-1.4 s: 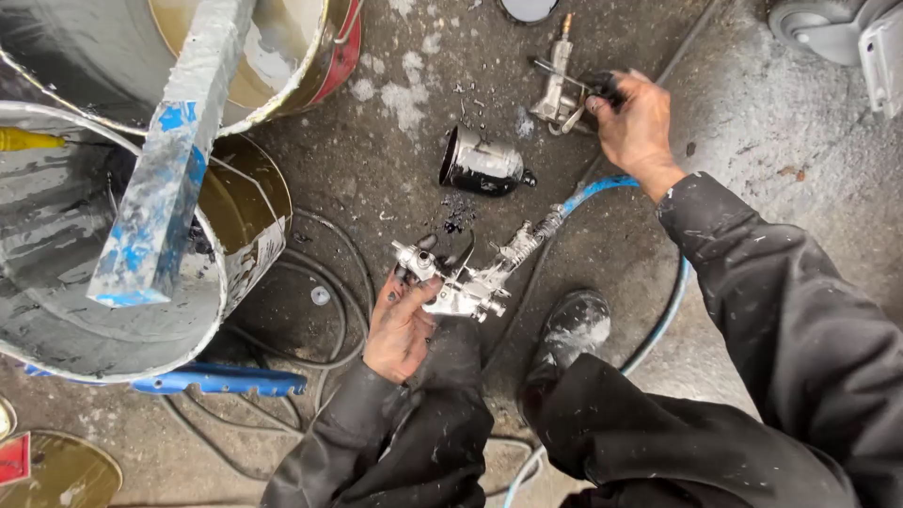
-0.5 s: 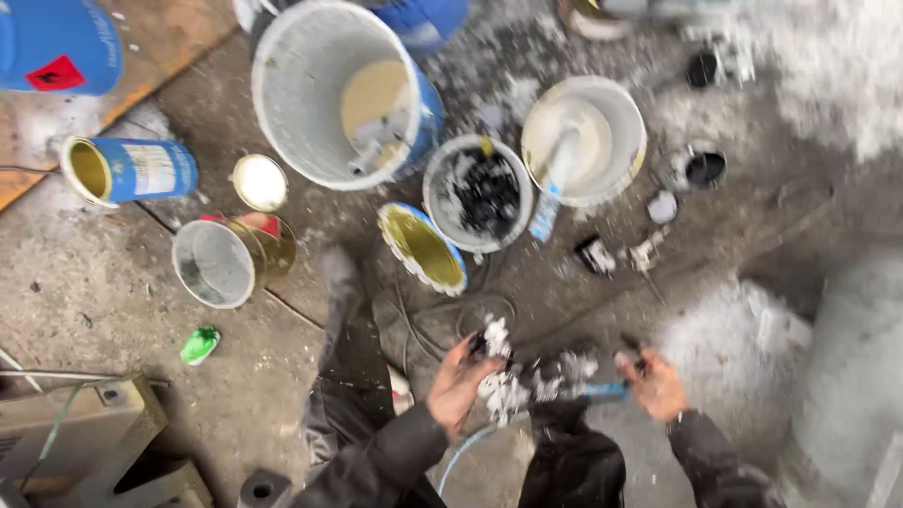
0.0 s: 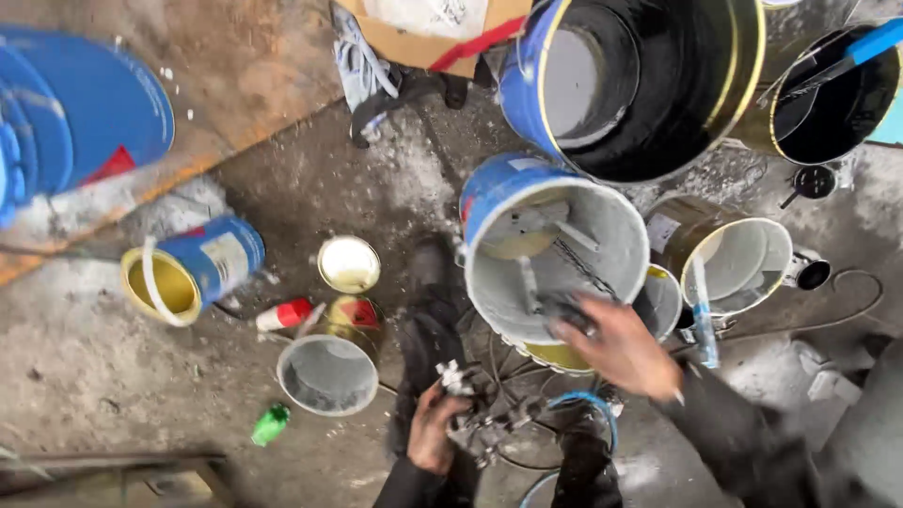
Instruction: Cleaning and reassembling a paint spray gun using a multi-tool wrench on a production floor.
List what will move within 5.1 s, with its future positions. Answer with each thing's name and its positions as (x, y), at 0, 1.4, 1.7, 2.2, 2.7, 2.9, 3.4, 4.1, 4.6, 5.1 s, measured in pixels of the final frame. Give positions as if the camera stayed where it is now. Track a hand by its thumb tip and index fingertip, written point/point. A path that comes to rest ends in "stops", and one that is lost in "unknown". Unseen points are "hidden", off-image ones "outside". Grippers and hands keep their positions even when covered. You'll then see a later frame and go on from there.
silver paint spray gun with blue hose: (483, 412) hidden hidden hidden (643, 492) (665, 488) (629, 440) (568, 405) (537, 391) (593, 411)
flat brass multi-tool wrench: hidden outside outside outside outside outside outside (67, 159) (418, 293) (603, 332)
large dark grey rag: hidden outside outside hidden hidden hidden outside (126, 113) (380, 309) (569, 287)
small black wad of cloth: (564, 313) hidden hidden hidden hidden hidden hidden hidden hidden (618, 319)
right hand: (558, 331)/(549, 307) outside outside unknown

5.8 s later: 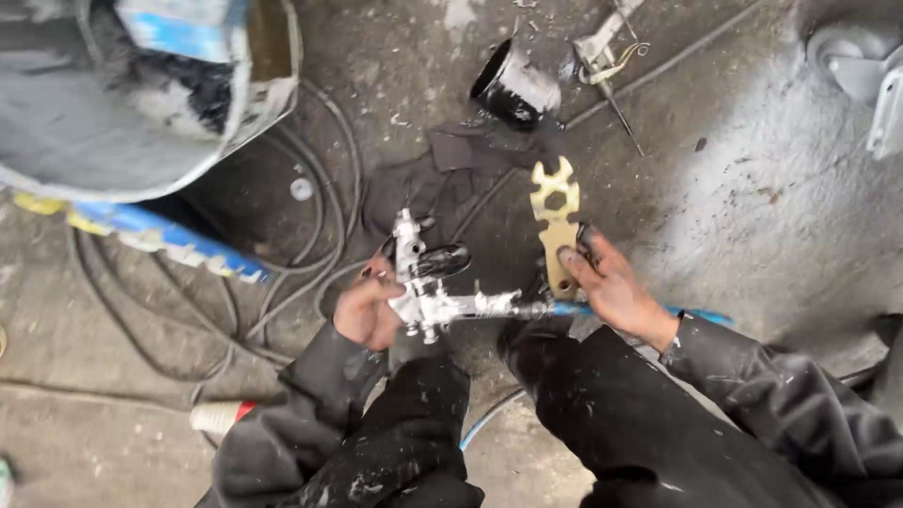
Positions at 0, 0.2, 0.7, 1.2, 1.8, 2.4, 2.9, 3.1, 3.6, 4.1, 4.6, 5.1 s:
silver paint spray gun with blue hose: (435, 296) (455, 303) (463, 313) (467, 293) (475, 306) (486, 308) (492, 312) (491, 317) (485, 322) (492, 307) (479, 281) (452, 266)
flat brass multi-tool wrench: (557, 223) (543, 251) (531, 274) (551, 248) (520, 288) (542, 286) (527, 292) (524, 295) (524, 289) (533, 277) (580, 231) (581, 255)
small black wad of cloth: (586, 247) (574, 270) hidden hidden hidden hidden hidden hidden hidden hidden hidden hidden
left hand: (403, 282)/(397, 254) (436, 313)/(441, 242) (441, 311)/(466, 277) (458, 290)/(459, 245) (468, 316)/(468, 215) (472, 320)/(480, 222) (496, 332)/(499, 243) (494, 334)/(496, 244) (476, 321)/(497, 241) (489, 337)/(513, 232) (479, 282)/(486, 240) (438, 237)/(428, 215)
right hand: (555, 242)/(554, 240) (561, 287)/(568, 261) (566, 283)/(560, 285) (556, 280)/(568, 276) (535, 315)/(551, 273) (544, 318)/(563, 280) (535, 316)/(555, 289) (532, 326)/(560, 301) (534, 319)/(561, 312) (521, 319)/(558, 283) (542, 269)/(567, 242) (534, 303)/(562, 265)

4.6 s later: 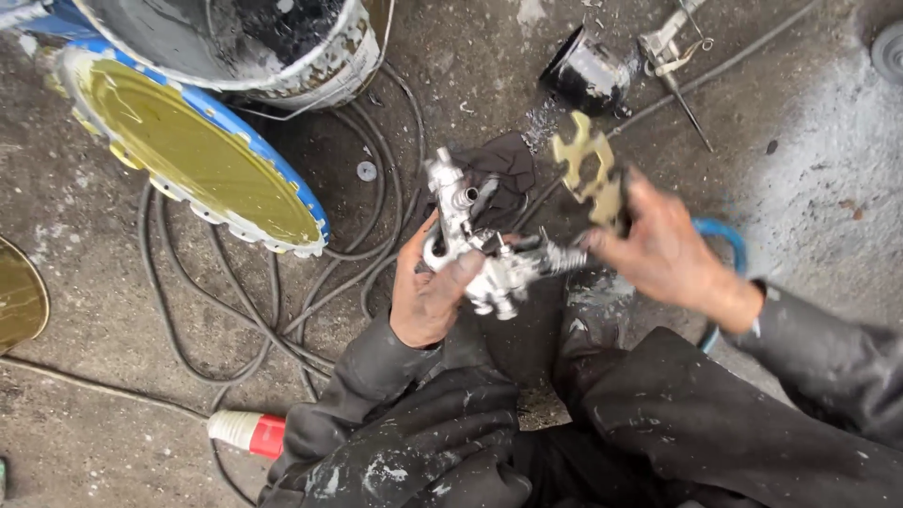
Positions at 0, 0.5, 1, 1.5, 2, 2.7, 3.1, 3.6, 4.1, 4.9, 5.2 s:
silver paint spray gun with blue hose: (477, 254) (466, 253) (485, 264) (482, 260) (505, 307) (436, 245) (437, 205) (470, 192) (507, 205) (514, 242) (520, 262)
flat brass multi-tool wrench: (593, 172) (601, 204) (554, 229) (551, 248) (594, 119) (587, 199) (570, 198) (577, 161) (620, 174) (610, 256) (623, 272)
left hand: (473, 253)/(479, 207) (436, 221)/(433, 206) (508, 299)/(488, 202) (519, 296)/(491, 206) (488, 331)/(519, 250) (439, 296)/(444, 210) (421, 238)/(480, 276) (496, 212)/(542, 246) (536, 245)/(561, 283) (525, 269)/(556, 287) (534, 300)/(570, 282)
right hand: (566, 233)/(589, 195) (564, 274)/(590, 224) (567, 274)/(571, 233) (563, 310)/(546, 253) (585, 195)/(584, 160) (559, 285)/(570, 214) (564, 246)/(570, 216) (591, 204)/(578, 197) (642, 201)/(637, 186) (608, 289)/(641, 344) (620, 315)/(653, 351)

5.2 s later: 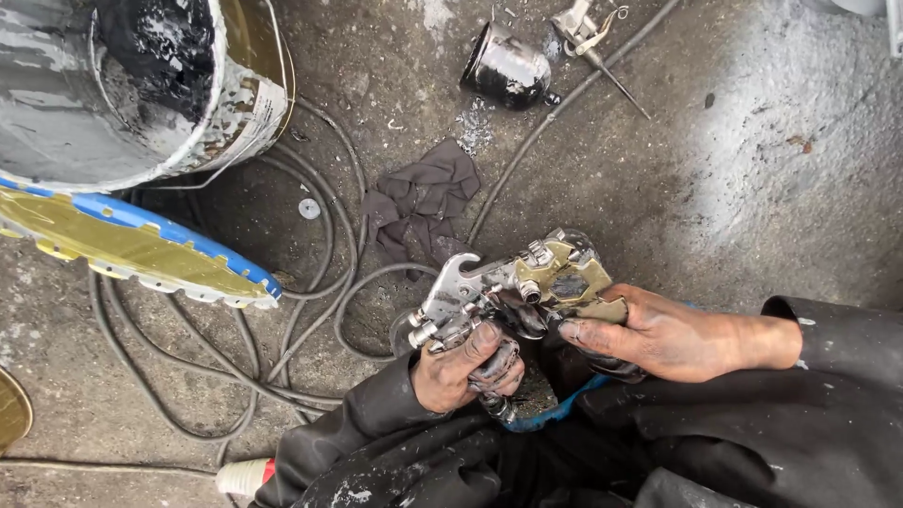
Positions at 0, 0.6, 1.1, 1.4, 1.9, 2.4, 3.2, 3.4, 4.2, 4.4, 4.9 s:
silver paint spray gun with blue hose: (470, 296) (473, 315) (396, 282) (401, 272) (414, 292) (451, 298) (479, 330) (479, 335) (475, 307) (460, 284) (433, 299)
flat brass multi-tool wrench: (571, 285) (584, 300) (582, 257) (507, 253) (510, 268) (560, 280) (593, 318) (597, 319) (587, 289) (558, 258) (582, 233)
small black wad of cloth: hidden hidden (587, 336) (549, 345) (565, 347) hidden hidden hidden hidden (580, 344) hidden
left hand: (489, 332)/(521, 307) (504, 349)/(525, 349) (397, 308)/(459, 314) (389, 287)/(456, 343) (417, 304)/(470, 360) (477, 334)/(493, 295) (513, 364)/(526, 358) (507, 369)/(509, 321) (504, 349)/(530, 337) (488, 324)/(512, 321) (454, 332)/(485, 304)
right hand: (574, 330)/(613, 357) (591, 355)/(609, 370) (580, 311)/(579, 324) (522, 285)/(538, 340) (518, 300)/(555, 348) (556, 324)/(527, 331) (596, 362)/(602, 373) (603, 367)/(610, 373) (591, 347)/(605, 361) (562, 306)/(547, 327) (636, 250)/(625, 242)

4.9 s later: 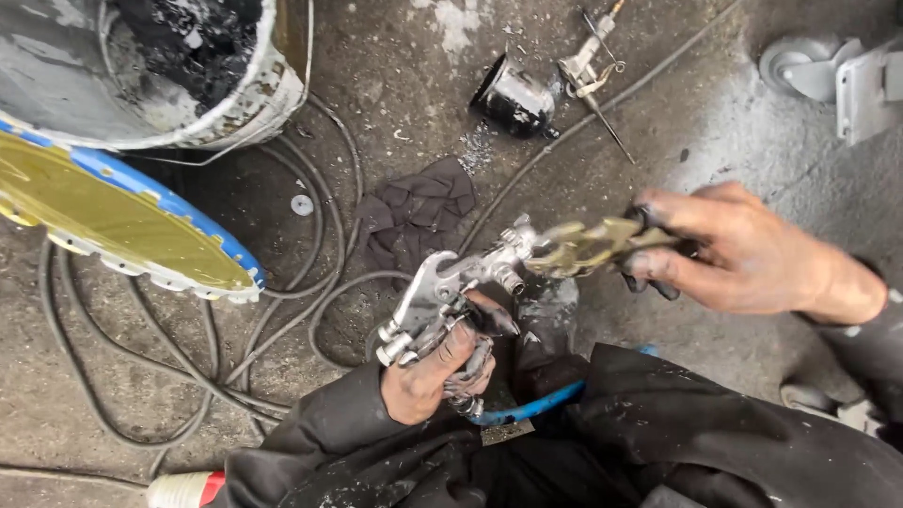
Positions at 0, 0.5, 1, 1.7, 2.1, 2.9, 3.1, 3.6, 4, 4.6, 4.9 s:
silver paint spray gun with blue hose: (444, 294) (450, 298) (457, 315) (466, 331) (476, 341) (467, 299) (464, 300) (471, 295) (463, 256) (469, 261) (474, 270)
flat brass multi-tool wrench: (590, 247) (563, 258) (578, 289) (586, 305) (599, 319) (582, 296) (586, 293) (706, 199) (639, 232) (615, 240) (583, 235)
small black wad of cloth: hidden hidden hidden hidden hidden hidden hidden (736, 245) (632, 308) (613, 319) (580, 313)
left hand: (464, 328)/(493, 304) (469, 334)/(479, 271) (475, 359)/(480, 285) (488, 382)/(504, 302) (492, 378)/(509, 356) (470, 319)/(477, 359) (477, 328)/(467, 364) (488, 336)/(501, 296) (495, 304)/(479, 268) (506, 303)/(487, 266) (509, 316)/(499, 269)
right hand: (640, 268)/(629, 260) (612, 284)/(596, 252) (616, 321)/(609, 318) (621, 339)/(608, 336) (617, 349)/(606, 340) (597, 324)/(607, 339) (601, 322)/(603, 330) (711, 247)/(687, 234) (645, 273)/(643, 280) (623, 282)/(626, 294) (587, 278)/(576, 284)

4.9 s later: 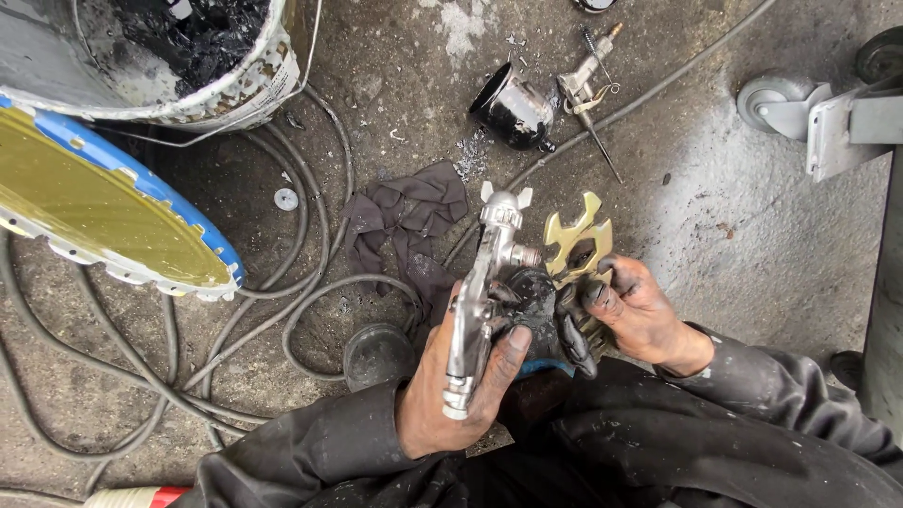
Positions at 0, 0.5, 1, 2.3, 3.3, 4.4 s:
silver paint spray gun with blue hose: (483, 289) (475, 290) (459, 271) (452, 277) (468, 285) (470, 282)
flat brass multi-tool wrench: (581, 254) (549, 256) (650, 369) (505, 278) (540, 242) (523, 258)
small black wad of cloth: (578, 332) (557, 338) (646, 318) (540, 276) (551, 322) hidden
left hand: (520, 338)/(507, 289) (526, 348)/(518, 288) (517, 308)/(473, 267) (540, 300)/(482, 261) (529, 341)/(528, 347) (536, 332)/(522, 270)
right hand: (587, 297)/(573, 302) (569, 303)/(558, 279) (599, 333)/(609, 318) (535, 286)/(564, 283) (555, 295)/(556, 295) (532, 303)/(513, 216)

